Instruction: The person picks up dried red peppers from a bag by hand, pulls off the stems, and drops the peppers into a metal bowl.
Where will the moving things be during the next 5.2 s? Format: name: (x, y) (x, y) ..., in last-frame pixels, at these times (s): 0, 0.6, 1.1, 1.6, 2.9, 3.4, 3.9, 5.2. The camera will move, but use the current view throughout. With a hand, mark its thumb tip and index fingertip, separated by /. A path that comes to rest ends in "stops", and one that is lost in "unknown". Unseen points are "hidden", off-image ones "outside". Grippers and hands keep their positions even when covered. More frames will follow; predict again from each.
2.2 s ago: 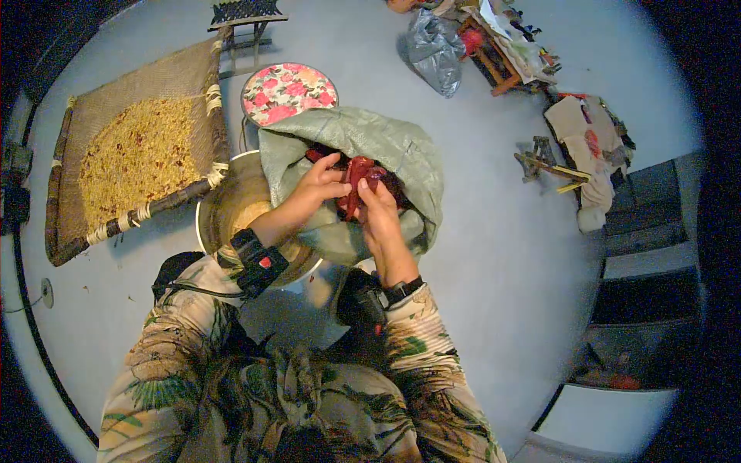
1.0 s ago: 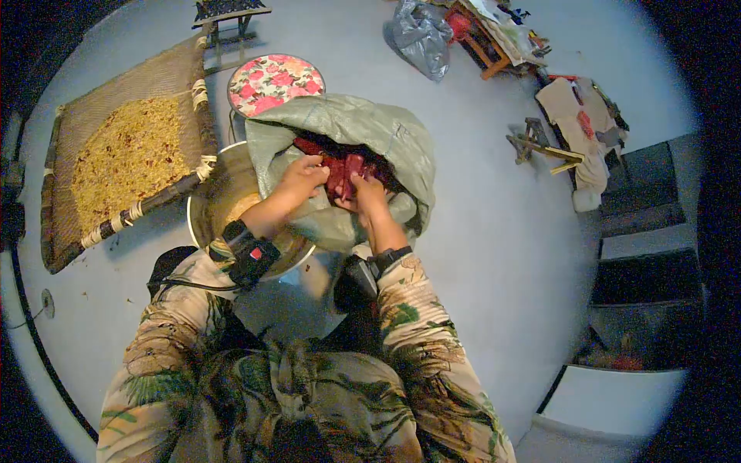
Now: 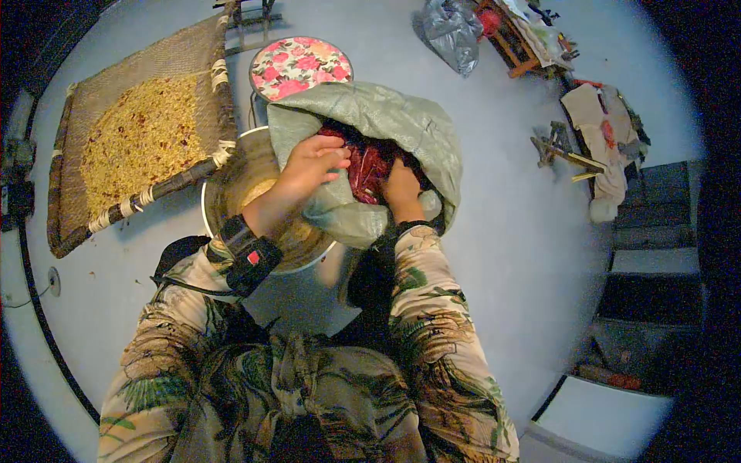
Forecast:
dried red pepper: hidden hidden (391, 164) (380, 152) hidden hidden hidden hidden
dried red pepper: hidden hidden hidden hidden (325, 138) (376, 152) (370, 140) (355, 165)
left hand: (342, 149)/(344, 143) (339, 147)/(341, 140) (340, 148)/(343, 142) (348, 155)/(347, 150) (311, 126)/(311, 120) (326, 141)/(327, 131) (358, 169)/(353, 129) (343, 160)/(336, 164)
right hand: (380, 179)/(397, 167) (388, 184)/(397, 172) (384, 160)/(385, 162) (401, 138)/(374, 144) (330, 149)/(329, 131) (379, 143)/(375, 145) (391, 127)/(375, 127) (353, 171)/(344, 157)

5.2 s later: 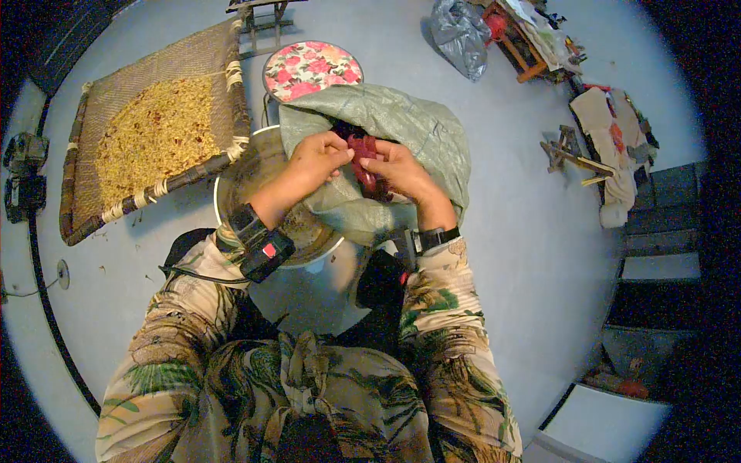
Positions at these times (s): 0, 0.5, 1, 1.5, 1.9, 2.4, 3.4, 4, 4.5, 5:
dried red pepper: hidden hidden hidden hidden hidden hidden (432, 132) (411, 133) (386, 142) (366, 144)
left hand: (351, 154)/(346, 158) (343, 151)/(340, 139) (343, 151)/(338, 132) (344, 149)/(337, 132) (346, 151)/(340, 133) (346, 151)/(341, 133) (347, 152)/(340, 135) (345, 153)/(341, 138) (352, 162)/(353, 134) (362, 149)/(361, 137)
right hand: (362, 166)/(353, 153) (435, 130)/(456, 110) (407, 158)/(422, 140) (399, 143)/(402, 144) (399, 148)/(393, 149) (416, 164)/(423, 159) (443, 126)/(440, 123) (431, 122)/(421, 123) (403, 128)/(391, 124) (379, 135)/(372, 131)

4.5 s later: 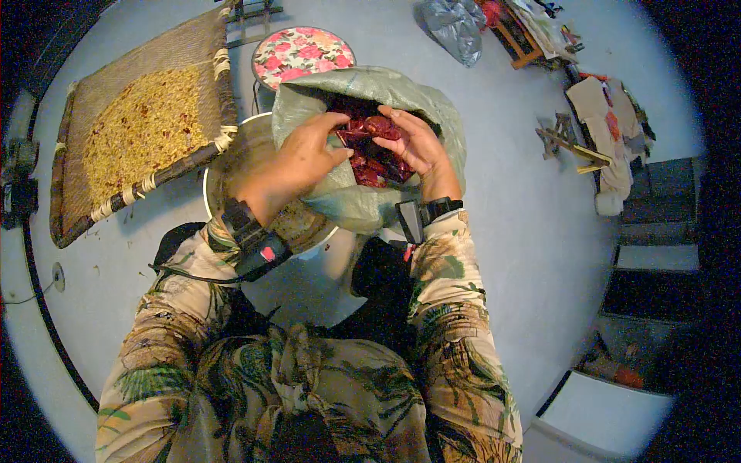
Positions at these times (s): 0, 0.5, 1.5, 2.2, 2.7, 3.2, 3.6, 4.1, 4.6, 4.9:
dried red pepper: (380, 127) (359, 130) (355, 131) (354, 128) (347, 126) (346, 131) (348, 131) (374, 143) hidden hidden
left hand: (344, 149)/(344, 119) (354, 134)/(353, 122) (353, 127)/(349, 127) (344, 121)/(341, 124) (343, 123)/(335, 124) (338, 124)/(335, 127) (341, 121)/(340, 127) (342, 122)/(332, 129) (339, 124)/(330, 128) (336, 124)/(328, 130)
right hand: (397, 112)/(385, 108) (372, 119)/(365, 116) (364, 126)/(358, 129) (364, 119)/(360, 124) (352, 125)/(351, 124) (351, 124)/(350, 126) (354, 121)/(352, 127) (394, 128)/(393, 125) (404, 150)/(410, 141) (367, 187)/(384, 155)

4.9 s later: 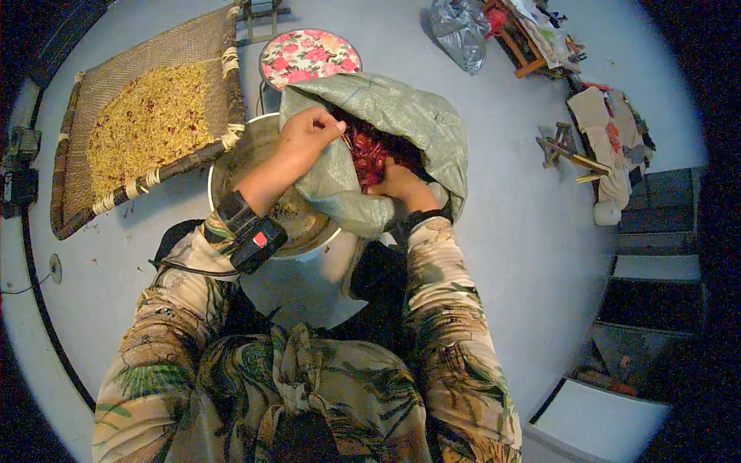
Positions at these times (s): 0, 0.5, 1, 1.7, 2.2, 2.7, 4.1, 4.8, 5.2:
dried red pepper: hidden hidden hidden hidden (383, 139) (370, 150) (382, 140) (375, 149) (360, 154)
left hand: (344, 127)/(336, 133) (341, 128)/(332, 133) (341, 125)/(332, 130) (330, 130)/(325, 132) (325, 126)/(319, 129) (354, 158)/(343, 143) (361, 168)/(352, 167) (369, 153)/(367, 138) (368, 152)/(368, 133)
right hand: (370, 191)/(387, 159) (400, 135)/(405, 135) (419, 126)/(428, 120) (384, 143)/(396, 133) (385, 142)/(389, 134) (388, 149)/(389, 145) (383, 146)/(379, 149) (367, 154)/(374, 159) (352, 167)/(357, 167)

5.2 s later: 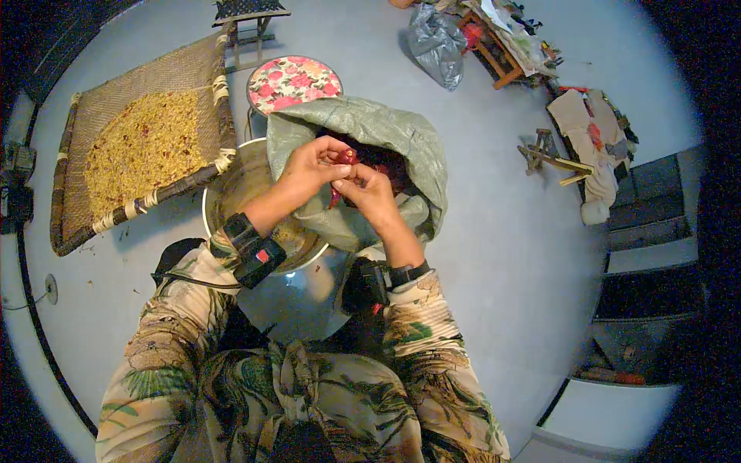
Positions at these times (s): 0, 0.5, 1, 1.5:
dried red pepper: (342, 171) (340, 172) (334, 177) (358, 162)
right hand: (335, 184)/(340, 184) (339, 179)/(341, 180) (337, 178)/(338, 177) (360, 162)/(357, 169)

